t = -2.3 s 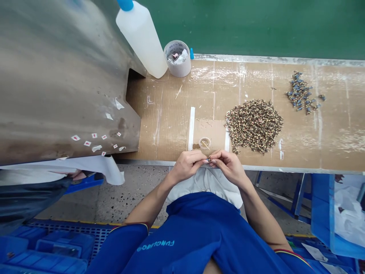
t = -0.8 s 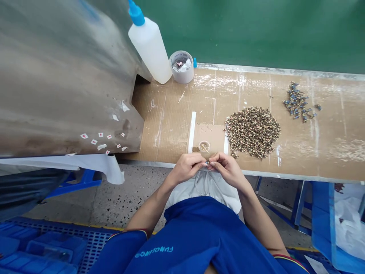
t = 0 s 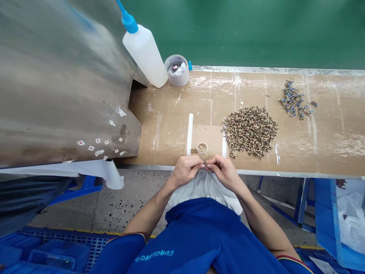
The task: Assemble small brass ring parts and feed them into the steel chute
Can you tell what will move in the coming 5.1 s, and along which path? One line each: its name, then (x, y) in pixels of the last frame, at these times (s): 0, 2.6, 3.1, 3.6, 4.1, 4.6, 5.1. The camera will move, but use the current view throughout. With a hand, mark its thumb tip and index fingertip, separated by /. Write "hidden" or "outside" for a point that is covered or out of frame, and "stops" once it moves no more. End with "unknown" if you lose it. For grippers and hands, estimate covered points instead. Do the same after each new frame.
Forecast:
right hand: (205, 163)/(207, 168) (300, 136)/(295, 138) (300, 135)/(295, 138) (298, 137)/(297, 138) (295, 138)/(298, 141) (295, 138)/(298, 140) (307, 138)/(311, 140)

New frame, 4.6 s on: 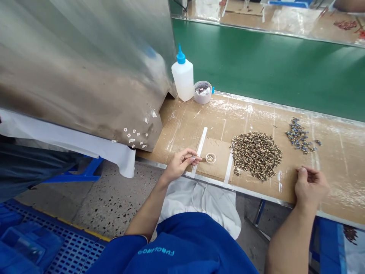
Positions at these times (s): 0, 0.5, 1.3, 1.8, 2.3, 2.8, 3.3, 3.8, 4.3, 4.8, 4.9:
small dark metal stem part: (201, 159) (201, 163) (203, 164) (202, 165) (201, 165) (203, 166) (203, 166) (203, 166) (206, 169) stops
thin applicator stick: (210, 158) (210, 158) (211, 160) (211, 160) (211, 159) (211, 158) (211, 158) (212, 157) (218, 164) (214, 166) (213, 166)
left hand: (197, 158)/(197, 157) (203, 164)/(202, 165) (203, 165)/(207, 164) (201, 165)/(205, 165) (200, 164)/(203, 164) (202, 166)/(206, 167) (202, 167)/(205, 167) (203, 166)/(204, 167) (207, 169)/(205, 172) stops
right hand: (299, 168)/(301, 171) (309, 171)/(314, 174) (214, 163)/(209, 162) (212, 163)/(208, 161) (212, 158)/(209, 158) (215, 155)/(211, 158) (215, 154)/(211, 158) (216, 154)/(213, 158) (225, 161)/(223, 163) (218, 163)/(216, 165) (218, 164)/(215, 165)

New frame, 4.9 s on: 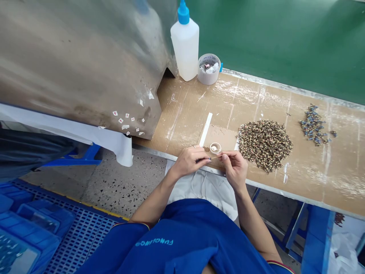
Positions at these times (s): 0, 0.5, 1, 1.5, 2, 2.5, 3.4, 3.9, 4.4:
thin applicator stick: (217, 156) (216, 158) (216, 159) (215, 158) (216, 147) (216, 147) (217, 158) stops
right hand: (223, 155)/(220, 155) (222, 158)/(219, 158) (222, 160)/(219, 160) (223, 160)/(220, 159) (221, 146)/(215, 148) (223, 146)/(219, 149) (224, 158)/(221, 157) (221, 159)/(219, 159) (227, 158)/(223, 158)

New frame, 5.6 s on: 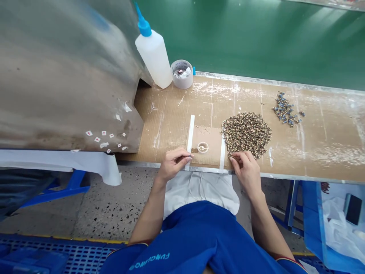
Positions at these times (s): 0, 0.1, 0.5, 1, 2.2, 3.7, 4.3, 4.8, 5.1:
small dark metal stem part: (193, 157) (193, 157) (192, 156) (194, 158) (202, 163) (196, 165) stops
small brass ring: hidden hidden (235, 158) (233, 158) (204, 160) (198, 165) (196, 162) stops
left hand: (192, 157)/(193, 160) (191, 157)/(192, 160) (191, 157)/(192, 160) (194, 158)/(194, 161) (202, 162)/(197, 166) (197, 164)/(195, 168) (196, 162)/(193, 167) (197, 162)/(198, 164) (198, 162)/(197, 166)
right hand: (232, 157)/(231, 158) (233, 157)/(231, 159) (236, 159)/(233, 162) (235, 160)/(231, 158) (204, 162)/(203, 162) (198, 165)/(200, 169) (196, 164)/(198, 166) (200, 162)/(199, 163) (200, 163)/(200, 165)

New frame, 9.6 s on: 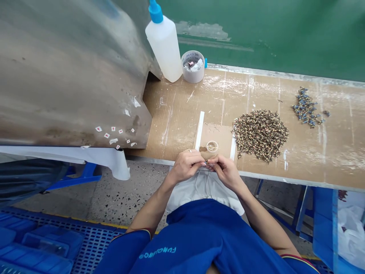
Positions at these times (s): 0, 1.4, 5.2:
right hand: (209, 162)/(208, 166) (209, 161)/(208, 166) (309, 136)/(305, 139)

